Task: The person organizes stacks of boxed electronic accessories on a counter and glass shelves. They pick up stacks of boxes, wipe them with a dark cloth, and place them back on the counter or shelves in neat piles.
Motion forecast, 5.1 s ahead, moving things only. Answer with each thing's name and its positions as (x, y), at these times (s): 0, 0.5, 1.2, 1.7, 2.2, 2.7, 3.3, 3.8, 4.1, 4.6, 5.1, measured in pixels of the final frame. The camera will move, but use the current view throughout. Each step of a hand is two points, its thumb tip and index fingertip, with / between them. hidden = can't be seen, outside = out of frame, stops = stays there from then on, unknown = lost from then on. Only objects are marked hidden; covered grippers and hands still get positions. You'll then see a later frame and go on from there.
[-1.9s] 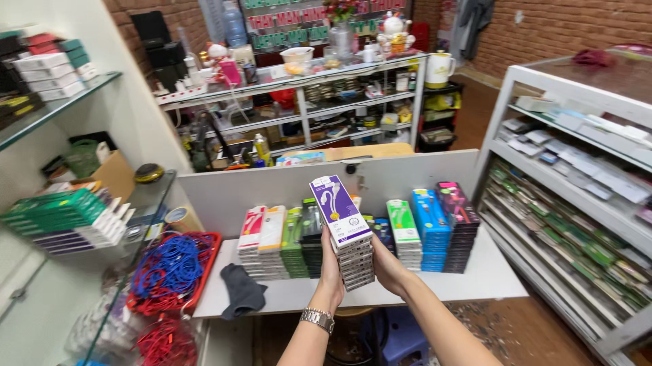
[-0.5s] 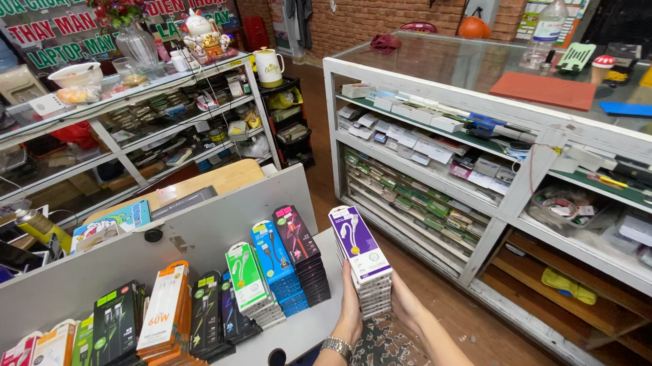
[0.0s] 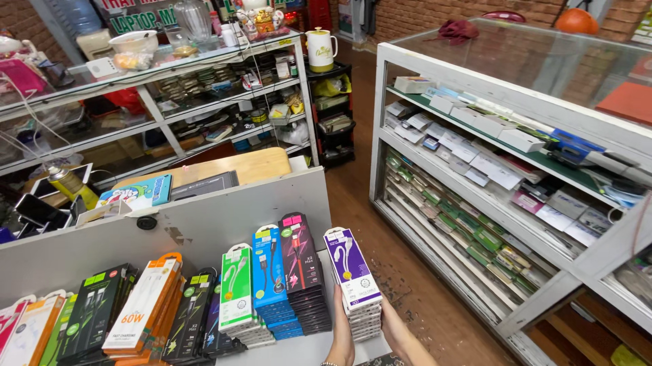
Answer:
stack of purple and white cable boxes: (354, 280) (349, 280) (332, 267) stops
left hand: (334, 289)/(355, 284) (339, 317)/(349, 307) (343, 317)/(345, 315) (340, 284)/(351, 281) (264, 286)/(273, 282) outside/(88, 364) outside outside outside outside outside
right hand: (381, 294)/(366, 291) (373, 285)/(360, 287) (356, 273)/(349, 282) (340, 262)/(342, 254) (268, 277)/(268, 267) (87, 362)/(97, 347) outside outside outside outside outside

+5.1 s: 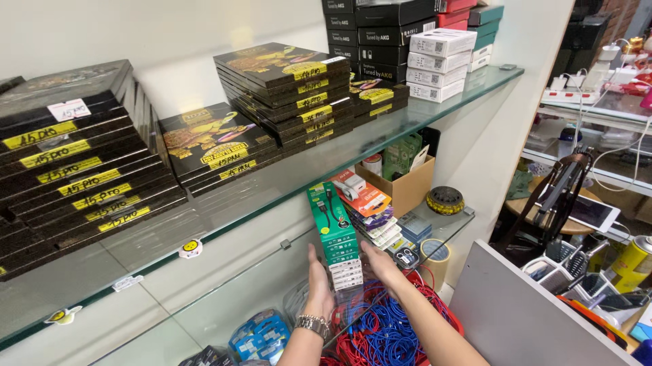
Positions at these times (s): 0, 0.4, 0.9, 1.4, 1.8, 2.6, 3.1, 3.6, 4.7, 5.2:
stack of green and white cable boxes: (334, 234) (328, 242) (331, 276) outside outside hidden hidden hidden hidden hidden
left hand: (310, 244)/(340, 247) (307, 242)/(333, 238) (311, 269)/(345, 264) (341, 363)/(394, 364) outside unknown
right hand: (363, 242)/(354, 251) (350, 236)/(342, 237) (359, 266)/(338, 268) outside/(393, 358) outside unknown

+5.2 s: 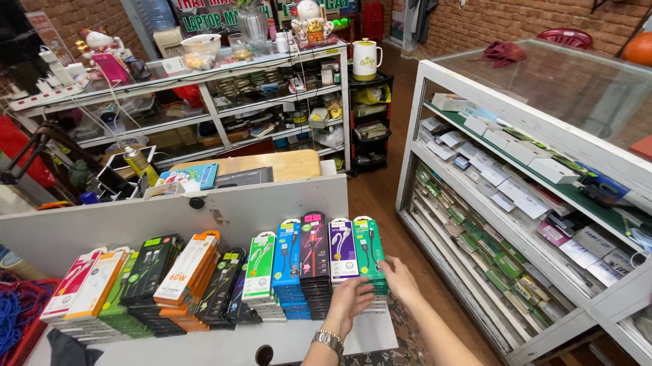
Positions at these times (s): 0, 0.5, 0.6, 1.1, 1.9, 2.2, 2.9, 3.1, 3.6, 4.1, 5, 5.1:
dark grey cloth: (69, 351) (69, 351) (69, 351) (69, 351) (62, 341) (56, 339) (87, 249) (90, 252) (80, 258) (18, 246) (17, 232) (6, 236)
pink and white cable box: (72, 282) (72, 282) (72, 282) (72, 282) (72, 282) (72, 282) (72, 282) (92, 265) (85, 254) (25, 269) outside (4, 260)
left hand: (358, 279)/(367, 280) (307, 282)/(313, 281) (283, 287)/(291, 285) (139, 326)/(152, 321) (38, 345)/(58, 341) (28, 339)/(47, 332) (105, 266)/(113, 270) (112, 267)/(120, 272) (122, 264)/(126, 264) (59, 260)/(95, 254) (59, 266)/(57, 252) (67, 267)/(68, 255)
right hand: (382, 262)/(388, 259) (319, 273)/(325, 259) (293, 279)/(298, 265) (142, 321)/(155, 308) (92, 351)/(102, 343) (69, 347)/(83, 344) (86, 286)/(108, 256) (101, 286)/(112, 266) (112, 248)/(131, 236) (71, 273)/(72, 255) (84, 218)/(103, 212) (70, 228)/(94, 217)

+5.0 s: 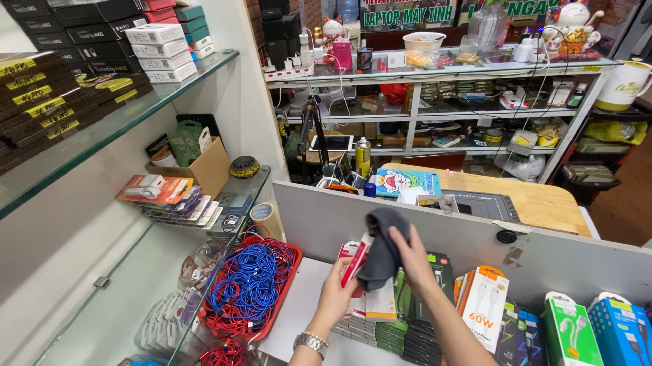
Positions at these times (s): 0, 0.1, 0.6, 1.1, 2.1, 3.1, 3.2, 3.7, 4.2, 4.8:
dark grey cloth: (382, 247) (373, 249) (371, 263) (379, 279) outside hidden hidden hidden hidden outside
pink and white cable box: (356, 263) (356, 270) (352, 279) (342, 291) outside outside outside outside outside outside
left hand: (357, 276)/(356, 260) (359, 277)/(359, 264) (360, 285)/(359, 266) (329, 279)/(326, 272) outside outside outside outside outside outside
right hand: (392, 233)/(394, 226) (372, 239)/(380, 228) (378, 249)/(379, 243) (368, 282)/(380, 264) outside/(151, 344) outside outside outside outside outside

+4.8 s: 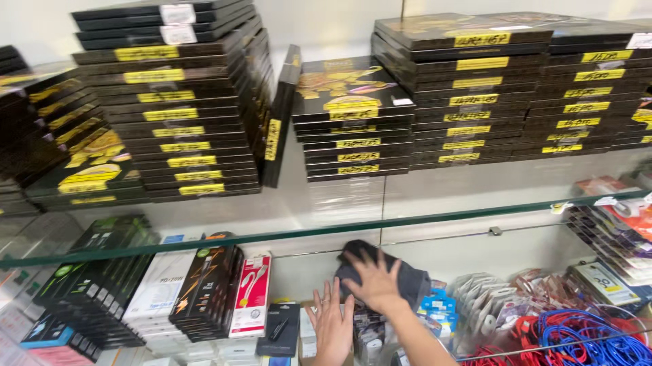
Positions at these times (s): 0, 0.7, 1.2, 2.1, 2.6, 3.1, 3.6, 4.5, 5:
dark grey cloth: (381, 274) (480, 275) (561, 302) (484, 348) (442, 343) (403, 362) outside outside outside
left hand: (351, 298)/(334, 278) (445, 285)/(431, 264) (463, 315)/(451, 295) (332, 311)/(334, 299) (314, 321)/(323, 314) (352, 336)/(361, 333) outside outside outside
right hand: (347, 283)/(350, 254) (420, 290)/(421, 259) (502, 297)/(526, 276) (457, 331)/(467, 300) (429, 341)/(433, 309) outside/(402, 332) outside outside outside

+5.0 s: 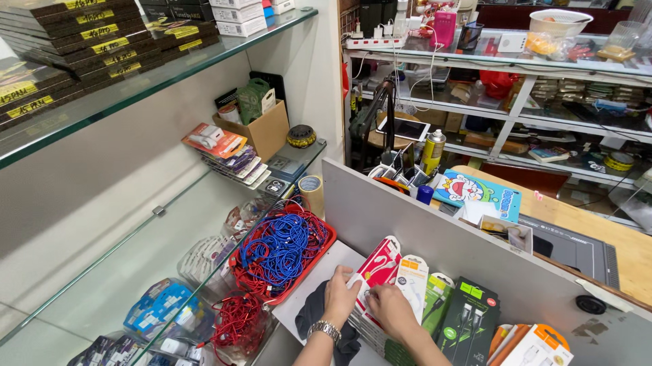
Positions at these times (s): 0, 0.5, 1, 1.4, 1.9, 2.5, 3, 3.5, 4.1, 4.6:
dark grey cloth: (321, 321) (326, 306) (307, 288) (297, 270) (322, 273) (337, 285) (242, 295) (290, 293) (372, 316) (328, 307)
pink and white cable box: (376, 270) (291, 266) (276, 281) (288, 271) (304, 282) (309, 295) (223, 259) (208, 257) stops
pink and white cable box: hidden (370, 278) (370, 278) (370, 278) (370, 278) (370, 278) (370, 278) (370, 278) (375, 271) (325, 259)
left hand: (359, 282)/(349, 271) (297, 294)/(295, 281) (271, 273)/(280, 269) (281, 259)/(301, 257) (316, 289)/(320, 272) (315, 283)/(316, 266) (222, 262)/(204, 248) (269, 250)/(267, 235) (359, 290)/(352, 284) (323, 264)/(331, 264)
right hand: (368, 298)/(372, 296) (317, 337)/(309, 322) (310, 294)/(324, 284) (294, 304)/(289, 275) (322, 270)/(334, 250) (340, 263)/(348, 257) (239, 267)/(256, 255) (297, 263)/(309, 258) (377, 293)/(387, 290) (327, 302)/(339, 270)

